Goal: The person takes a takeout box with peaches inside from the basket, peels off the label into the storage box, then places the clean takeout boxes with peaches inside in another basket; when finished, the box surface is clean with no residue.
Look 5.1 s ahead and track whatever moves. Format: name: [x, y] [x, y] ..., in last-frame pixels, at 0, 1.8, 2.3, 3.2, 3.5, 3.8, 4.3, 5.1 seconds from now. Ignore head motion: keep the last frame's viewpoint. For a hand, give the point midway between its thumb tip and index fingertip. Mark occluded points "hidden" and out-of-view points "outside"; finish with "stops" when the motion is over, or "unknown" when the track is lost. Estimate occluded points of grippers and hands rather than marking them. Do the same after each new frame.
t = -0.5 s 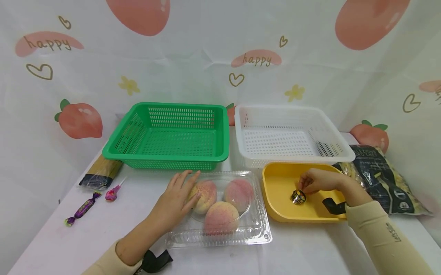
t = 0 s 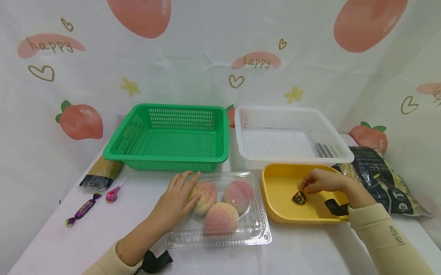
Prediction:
clear plastic takeout box with three peaches: [219, 209] [219, 209] [220, 210] [216, 208] [222, 200] [236, 184] [262, 149] [285, 129]
left hand: [197, 186] [187, 184] [184, 194] [172, 194] [176, 183] [188, 166] [216, 136] [251, 113]
right hand: [302, 193] [334, 130] [330, 139] stops

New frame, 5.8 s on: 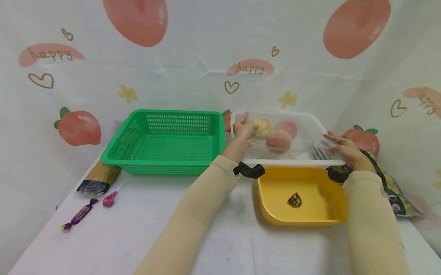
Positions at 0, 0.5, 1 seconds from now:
left hand: [251, 118] [252, 125] [249, 130]

